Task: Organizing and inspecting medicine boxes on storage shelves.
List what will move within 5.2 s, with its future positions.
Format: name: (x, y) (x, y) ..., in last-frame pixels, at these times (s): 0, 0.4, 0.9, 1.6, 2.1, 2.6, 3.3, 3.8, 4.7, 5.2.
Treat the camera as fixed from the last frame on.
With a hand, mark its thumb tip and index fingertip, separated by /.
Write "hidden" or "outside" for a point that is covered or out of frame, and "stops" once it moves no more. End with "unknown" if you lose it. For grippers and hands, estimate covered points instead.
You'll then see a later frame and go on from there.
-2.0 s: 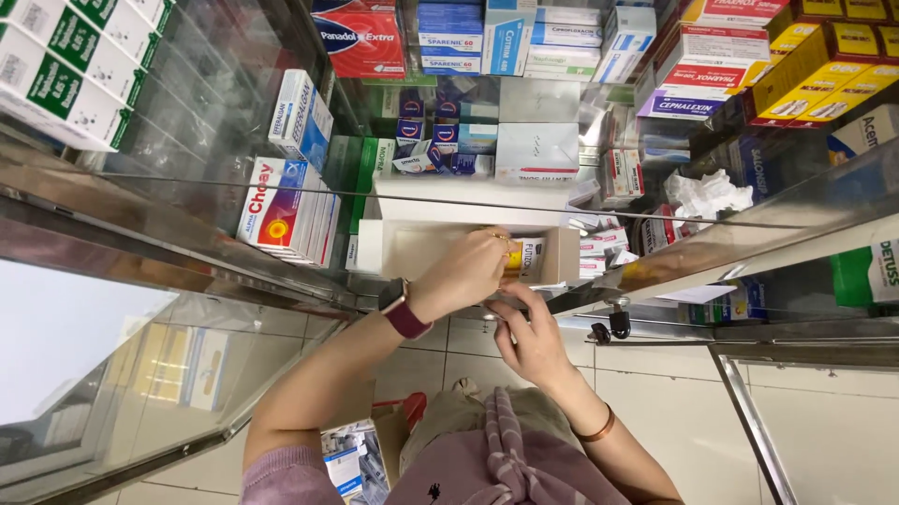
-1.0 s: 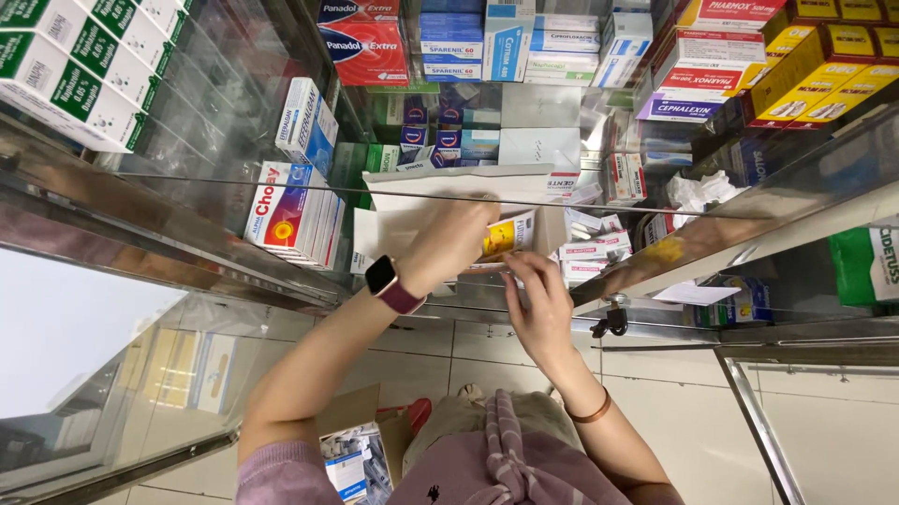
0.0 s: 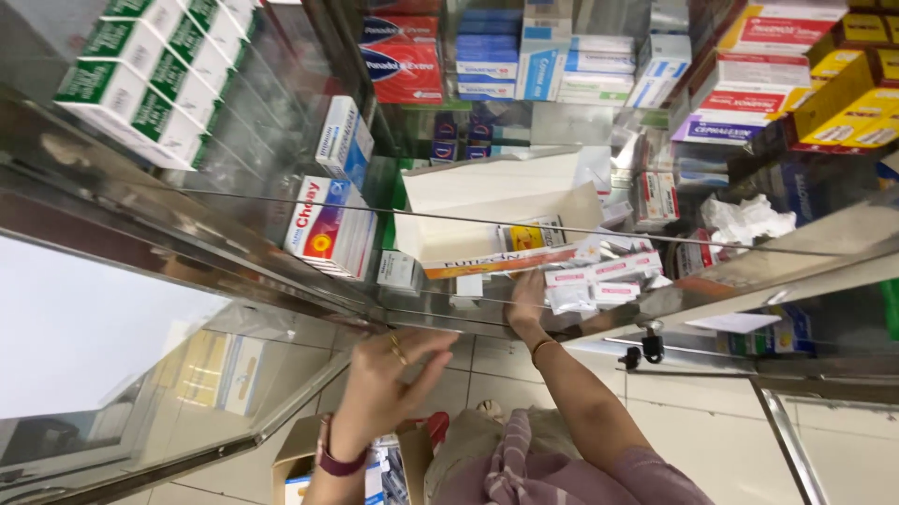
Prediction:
open white and orange Futizon carton: (494, 222) (494, 222) (494, 222) (482, 222) (481, 214) stops
white and red Gentri-sone carton: (594, 168) (594, 168) (594, 168) (594, 168) (594, 168) (594, 168) (592, 182) (674, 207) (697, 432) (682, 427)
yellow and white Futizon sachet: hidden (507, 294) (503, 349) (525, 246) (525, 231) stops
left hand: (444, 354)/(449, 334) (485, 347)/(488, 338) (490, 367)/(501, 352) (518, 243)/(514, 239) (499, 233)/(541, 214) (476, 379)/(498, 373) (463, 372)/(474, 362) (501, 379)/(512, 372) (596, 442)/(581, 352) (604, 424)/(585, 369)
right hand: (513, 293)/(530, 264) (493, 321)/(506, 286) (507, 366)/(505, 357) (520, 401)/(513, 392) (593, 343)/(605, 345) (580, 274)/(599, 258) (594, 231)/(588, 231) (691, 268)/(691, 255) (749, 453)/(738, 441) (730, 444)/(705, 437)

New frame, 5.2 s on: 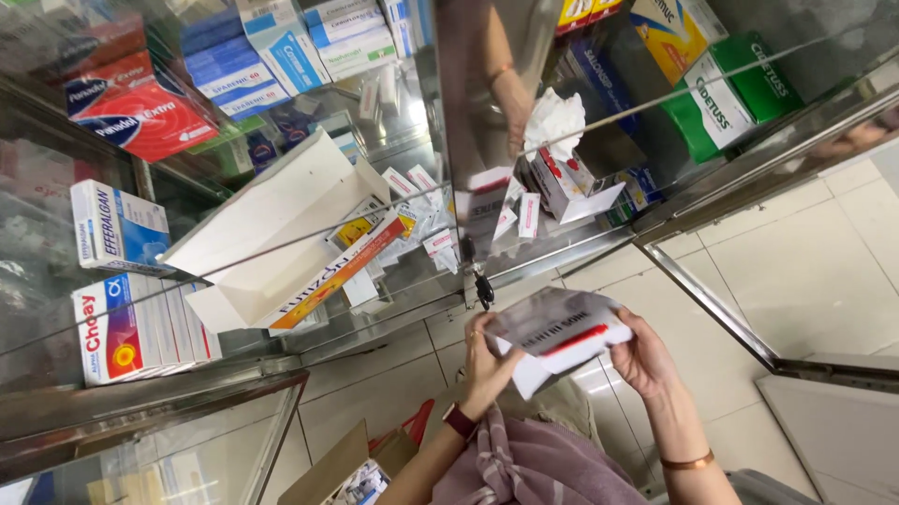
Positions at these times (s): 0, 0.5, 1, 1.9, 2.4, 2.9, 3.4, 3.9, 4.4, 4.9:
open white and orange Futizon carton: (288, 238) (288, 238) (288, 238) (288, 238) (288, 238) (288, 238) (288, 238) (288, 238) (288, 238) (295, 270)
white and red Gentri-sone carton: (558, 337) (560, 374) (578, 357) (611, 197) (510, 163) (463, 164) stops
left hand: (527, 353)/(493, 314) (525, 382)/(501, 331) (532, 355)/(507, 314) (543, 375)/(540, 354) (501, 361)/(501, 352) (431, 314)/(427, 308) (397, 271)/(384, 248) (419, 239)/(412, 234) (397, 323)/(392, 319) (254, 340)/(246, 324)
right hand: (628, 311)/(609, 315) (568, 366)/(551, 299) (639, 344)/(607, 303) (675, 174)/(675, 148) (511, 112)/(513, 99) (579, 141)/(579, 136) (563, 309)/(558, 308) (522, 363)/(516, 358) (417, 365)/(408, 356) (334, 314)/(308, 308)

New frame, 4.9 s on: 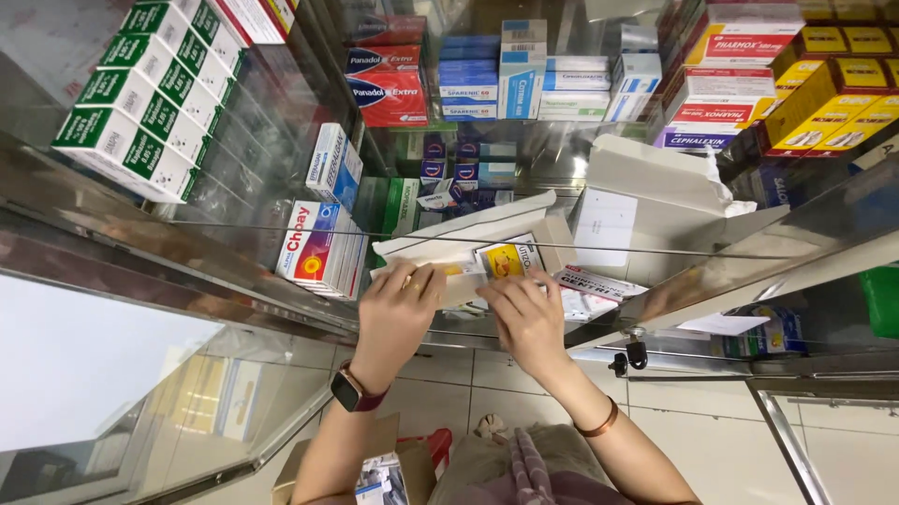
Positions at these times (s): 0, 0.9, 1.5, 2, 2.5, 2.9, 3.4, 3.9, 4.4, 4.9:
open white and orange Futizon carton: (475, 252) (472, 255) (471, 250) (471, 250) (471, 250) (497, 241) (561, 220) stops
white and red Gentri-sone carton: (646, 231) (646, 231) (646, 231) (646, 231) (646, 231) (693, 232) (760, 229) stops
yellow and white Futizon sachet: (447, 269) (459, 271) (488, 258) (515, 247) stops
left hand: (429, 293)/(433, 277) (439, 298)/(450, 298) (465, 306)/(477, 293) (494, 329)/(472, 303) (452, 333)/(401, 329) (459, 284)/(425, 252) (510, 340)/(503, 326) (540, 321)/(551, 311) (553, 334)/(569, 320) (524, 309)/(522, 277)
right hand: (495, 304)/(484, 288) (490, 305)/(475, 288) (517, 357)/(509, 349) (534, 414)/(526, 404) (658, 375)/(686, 370) (700, 331)/(736, 312) (741, 370)/(781, 371) (618, 386)/(627, 373) (607, 348)/(604, 350) (643, 318)/(628, 317)

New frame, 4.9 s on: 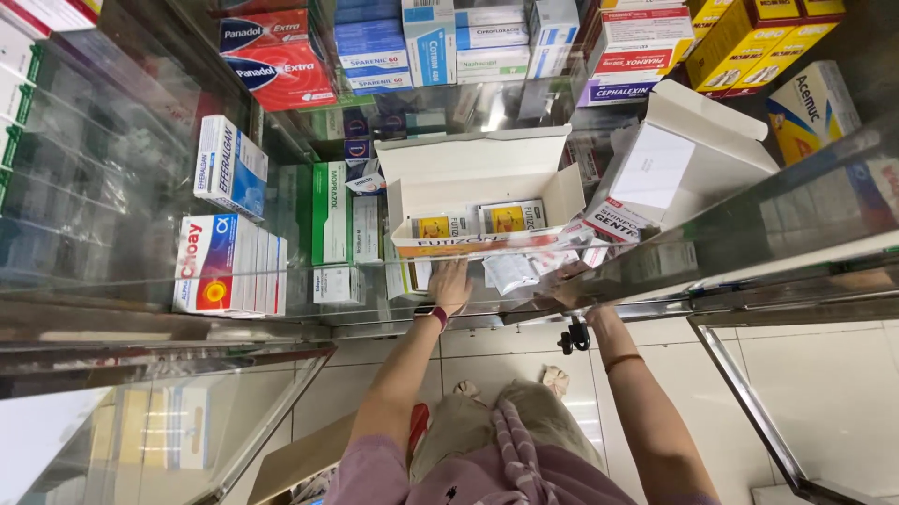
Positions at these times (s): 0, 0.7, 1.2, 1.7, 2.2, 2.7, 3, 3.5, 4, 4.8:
open white and orange Futizon carton: (478, 194) (478, 194) (478, 194) (478, 194) (478, 194) (478, 194) (478, 194) (474, 231) (471, 219) (472, 208)
yellow and white Futizon sachet: hidden hidden hidden (463, 279) (465, 324) (420, 315) (450, 226) (453, 233) (454, 237) (440, 229)
yellow and white Futizon sachet: hidden hidden hidden hidden (481, 357) (463, 359) (471, 272) (466, 294) (475, 290) (486, 310)
left hand: (472, 281)/(465, 249) (496, 274)/(476, 257) (494, 271)/(484, 253) (463, 257)/(456, 247) (468, 335)/(451, 315) (414, 324)/(402, 313) (435, 252)/(435, 232) (427, 253)/(431, 245) (444, 250)/(457, 231) (409, 236)/(424, 219)
right hand: (588, 266)/(574, 268) (568, 319)/(566, 311) (545, 320)/(550, 312) (554, 346)/(552, 336) (495, 327)/(463, 333) (483, 359)/(468, 339) (485, 305)/(471, 269) (484, 321)/(463, 284) (479, 312)/(470, 286) (482, 309)/(472, 298)

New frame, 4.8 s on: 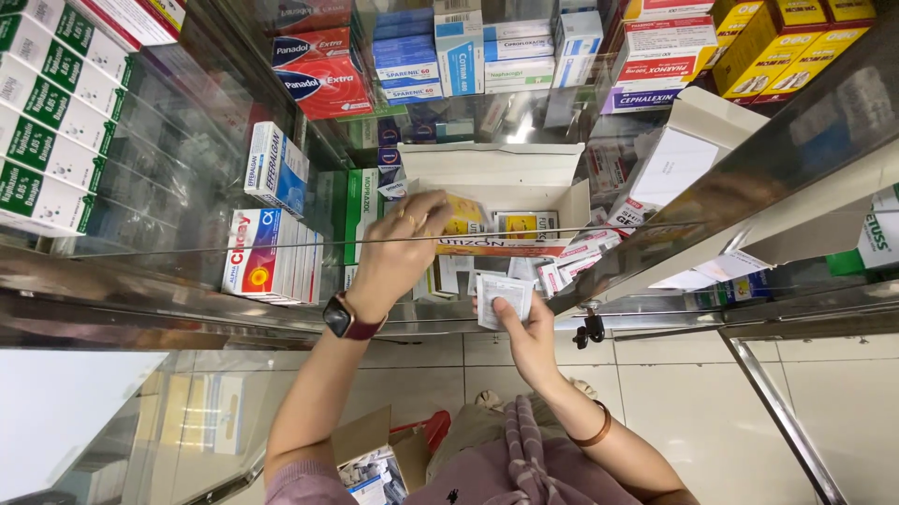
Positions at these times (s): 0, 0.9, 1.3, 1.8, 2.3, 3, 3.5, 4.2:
yellow and white Futizon sachet: (503, 302) (504, 304) (520, 318) (481, 294) (465, 216) stops
yellow and white Futizon sachet: (482, 278) (482, 278) (482, 278) (482, 278) (482, 278) (486, 282) (481, 327) (481, 314)
left hand: (432, 224)/(447, 208) (496, 210)/(485, 200) (492, 341)/(478, 294) (454, 298)/(457, 275) (441, 213)/(449, 208) (442, 306)/(454, 296) (423, 337)/(429, 325) (448, 321)/(446, 314)
right hand: (499, 300)/(490, 290) (511, 306)/(497, 288) (527, 311)/(522, 299) (479, 316)/(483, 307) (488, 311)/(488, 278) (491, 318)/(489, 292) (494, 340)/(486, 319) (493, 346)/(492, 334)

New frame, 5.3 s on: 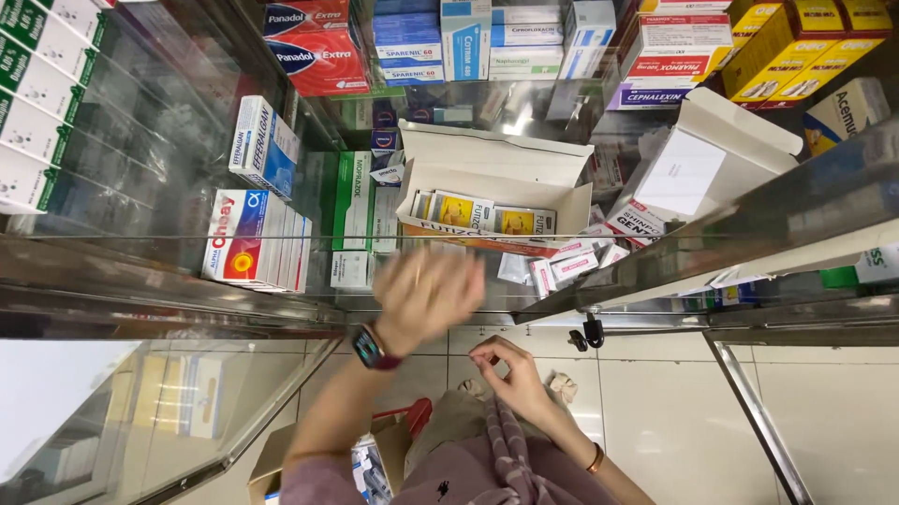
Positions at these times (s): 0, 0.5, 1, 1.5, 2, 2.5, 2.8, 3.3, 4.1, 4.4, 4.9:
open white and orange Futizon carton: (494, 189) (494, 189) (494, 189) (494, 189) (494, 189) (492, 190) (467, 211) (456, 213) (440, 213) stops
yellow and white Futizon sachet: hidden hidden (474, 287) (474, 342) (508, 293) (485, 188) (459, 233) (416, 248) (412, 239) stops
left hand: (472, 280)/(463, 270) (472, 275)/(470, 248) (468, 315)/(478, 297) (468, 332)/(465, 325) (477, 309)/(459, 285) (399, 211)/(397, 183) (376, 250)/(365, 227) (367, 265)/(349, 246) (453, 342)/(437, 343) (491, 322)/(485, 316) (523, 263)/(499, 248)
right hand: (483, 361)/(478, 354) (500, 363)/(495, 352) (492, 365)/(489, 353) (490, 367)/(486, 356) (504, 314)/(512, 293) (489, 207)/(503, 160) (464, 217)/(465, 197) (423, 229)/(434, 223) (576, 310)/(579, 305) (546, 292)/(547, 265) (557, 283)/(561, 273)

